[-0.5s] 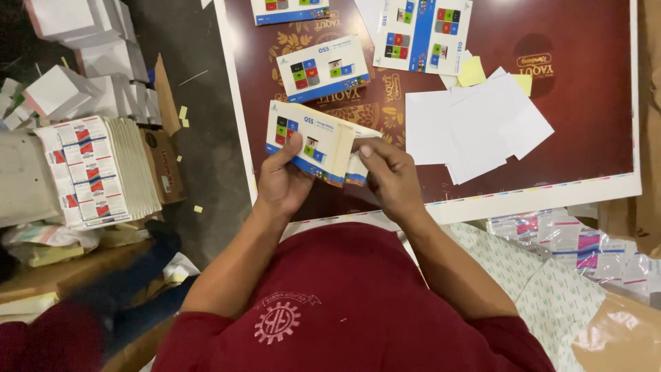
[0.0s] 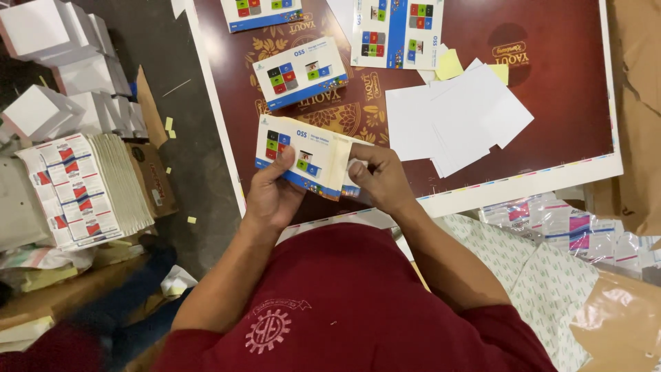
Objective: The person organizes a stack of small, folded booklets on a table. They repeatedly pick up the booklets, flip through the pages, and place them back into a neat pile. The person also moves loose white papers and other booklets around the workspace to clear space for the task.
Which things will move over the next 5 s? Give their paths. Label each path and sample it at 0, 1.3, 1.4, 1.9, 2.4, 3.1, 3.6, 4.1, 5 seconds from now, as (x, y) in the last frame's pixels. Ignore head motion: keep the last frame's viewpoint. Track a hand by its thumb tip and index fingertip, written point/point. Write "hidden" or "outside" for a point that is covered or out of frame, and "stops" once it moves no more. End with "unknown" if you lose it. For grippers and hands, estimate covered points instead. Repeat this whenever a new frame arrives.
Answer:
stack of white and blue booklets: (311, 156) (312, 157) (308, 155) (312, 158) (320, 160) stops
left hand: (287, 149)/(298, 137) (288, 149)/(300, 137) (283, 147)/(293, 135) (284, 148)/(300, 138) (290, 147)/(312, 139) stops
right hand: (353, 163)/(350, 171) (340, 171)/(336, 166) (337, 174)/(338, 164) (331, 179)/(332, 169) (327, 173)/(334, 168) (330, 170)/(334, 165) (329, 171)/(333, 169) stops

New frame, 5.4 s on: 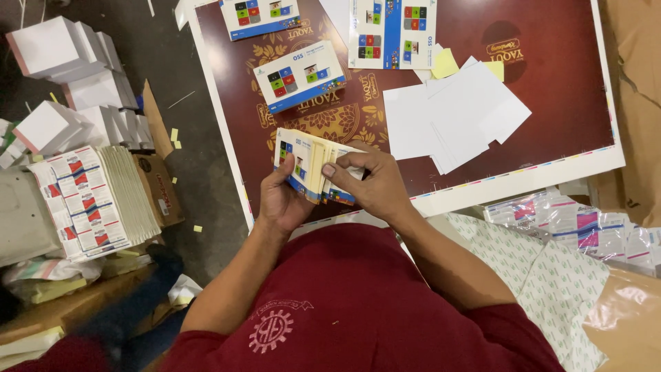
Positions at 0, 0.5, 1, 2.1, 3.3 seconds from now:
left hand: (289, 155)/(312, 143) (288, 155)/(310, 143) (287, 155)/(310, 143) (286, 155)/(311, 143) (284, 162)/(297, 147)
right hand: (325, 171)/(330, 173) (325, 170)/(331, 174) (327, 170)/(332, 172) (327, 172)/(330, 171) (332, 171)/(341, 151)

